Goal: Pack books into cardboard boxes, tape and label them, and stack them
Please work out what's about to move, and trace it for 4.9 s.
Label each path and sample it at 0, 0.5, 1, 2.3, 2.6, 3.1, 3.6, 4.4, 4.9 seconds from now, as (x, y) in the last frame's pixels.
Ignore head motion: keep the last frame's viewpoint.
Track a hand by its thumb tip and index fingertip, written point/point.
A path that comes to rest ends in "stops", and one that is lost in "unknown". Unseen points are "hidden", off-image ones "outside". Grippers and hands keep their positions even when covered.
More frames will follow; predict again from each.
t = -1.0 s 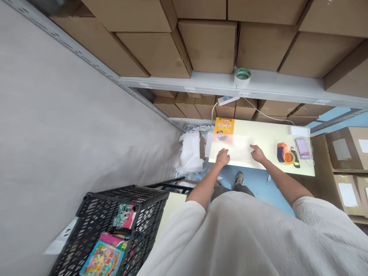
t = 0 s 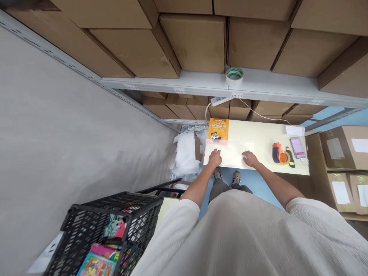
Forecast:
white foam wrapping sheet: (229, 153) (229, 153) (230, 153) (226, 157) (228, 155) (232, 155) (234, 154) (239, 155) (241, 152)
orange book: (219, 131) (218, 132) (217, 131) (234, 135) (233, 151) stops
left hand: (219, 157)/(220, 151) (217, 154)/(220, 145) (215, 155)/(221, 146) (215, 157)/(220, 145) (215, 154)/(218, 148) (224, 162)/(226, 153) (224, 165)/(228, 154) (223, 164)/(229, 155) (236, 167)/(243, 164)
right hand: (244, 158)/(242, 154) (228, 138)/(229, 136) (224, 133)/(226, 133) (243, 136)/(242, 138) (239, 150)/(240, 153) (245, 157)/(244, 154) unknown

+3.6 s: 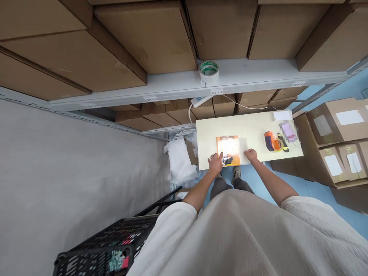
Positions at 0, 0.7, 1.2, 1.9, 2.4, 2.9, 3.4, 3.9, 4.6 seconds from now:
white foam wrapping sheet: (229, 152) (234, 152) (235, 149) (235, 148) (215, 149) (209, 152) (219, 153) (227, 147) (229, 145)
orange book: (228, 151) (230, 151) (229, 150) (228, 150) (216, 147) (209, 151) (219, 151) (227, 145) (228, 143)
left hand: (221, 165)/(222, 153) (219, 164)/(223, 153) (233, 164)/(239, 159) (240, 160)/(237, 153) (215, 155)/(214, 154) (202, 154)/(202, 153) (211, 156)/(212, 155) (219, 151)/(219, 149) (226, 148)/(226, 142)

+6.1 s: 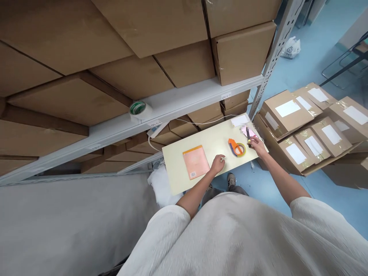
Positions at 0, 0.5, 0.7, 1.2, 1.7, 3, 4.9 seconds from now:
black and yellow utility knife: (248, 137) (210, 150) (198, 158) (185, 167) (182, 164) (186, 182) (205, 98)
left hand: (222, 161)/(225, 157) (206, 168)/(209, 163) (196, 175)/(199, 170) (180, 185)/(184, 179) (180, 186)/(182, 178) (179, 188)/(182, 178) (196, 169)/(200, 166)
right hand: (248, 142)/(249, 138) (213, 154)/(212, 150) (199, 162)/(200, 159) (186, 168)/(194, 169) (185, 166)/(186, 167) (187, 182)/(192, 185) (210, 104)/(212, 99)

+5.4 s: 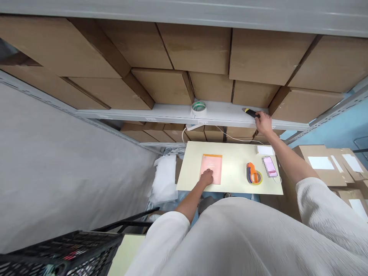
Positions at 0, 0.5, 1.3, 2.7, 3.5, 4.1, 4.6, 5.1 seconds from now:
white foam wrapping sheet: (212, 169) (212, 170) (211, 171) (195, 157) (194, 157) (198, 158) stops
orange book: (211, 168) (211, 169) (212, 170) (195, 156) (195, 156) (199, 156) stops
black and yellow utility knife: (251, 113) (260, 114) stops
right hand: (256, 118)/(255, 115) (235, 142)/(232, 141) (220, 173)/(221, 172) (206, 160)/(207, 158) (209, 163)/(208, 162) (217, 175)/(214, 175) (195, 202)/(192, 203) outside

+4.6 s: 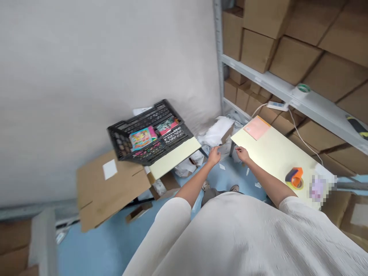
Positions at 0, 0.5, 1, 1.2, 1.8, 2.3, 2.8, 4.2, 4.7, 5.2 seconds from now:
flattened cardboard box with white labels: (109, 184) (109, 184) (109, 184) (109, 184) (111, 184) (96, 188) (62, 194) (229, 145) (262, 145) (255, 142)
left hand: (219, 154)/(221, 148) (164, 182)/(165, 174) (124, 216)/(125, 205) (123, 215)/(122, 204) (113, 216)/(120, 203) (88, 226)/(96, 209) (35, 238)/(43, 216) (215, 170)/(227, 163) (244, 151)/(254, 152) (236, 148)/(243, 148)
right hand: (237, 151)/(234, 150) (179, 169)/(176, 168) (146, 197)/(144, 195) (143, 201)/(139, 195) (140, 198)/(134, 193) (118, 202)/(115, 197) (79, 199)/(69, 198) (246, 175)/(239, 163) (264, 170)/(263, 159) (244, 162)/(248, 159)

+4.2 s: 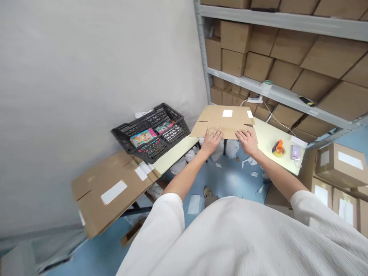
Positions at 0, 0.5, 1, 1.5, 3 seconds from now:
flattened cardboard box with white labels: (224, 122) (248, 122) (243, 124) (243, 126) (246, 131)
left hand: (218, 140)/(225, 134) (236, 128)/(243, 128) (229, 132)/(234, 132) (230, 130)/(234, 130) (234, 137)/(226, 133)
right hand: (241, 140)/(234, 133) (254, 140)/(251, 133) (238, 140)/(240, 139) (249, 131)/(249, 132) (258, 127)/(261, 123)

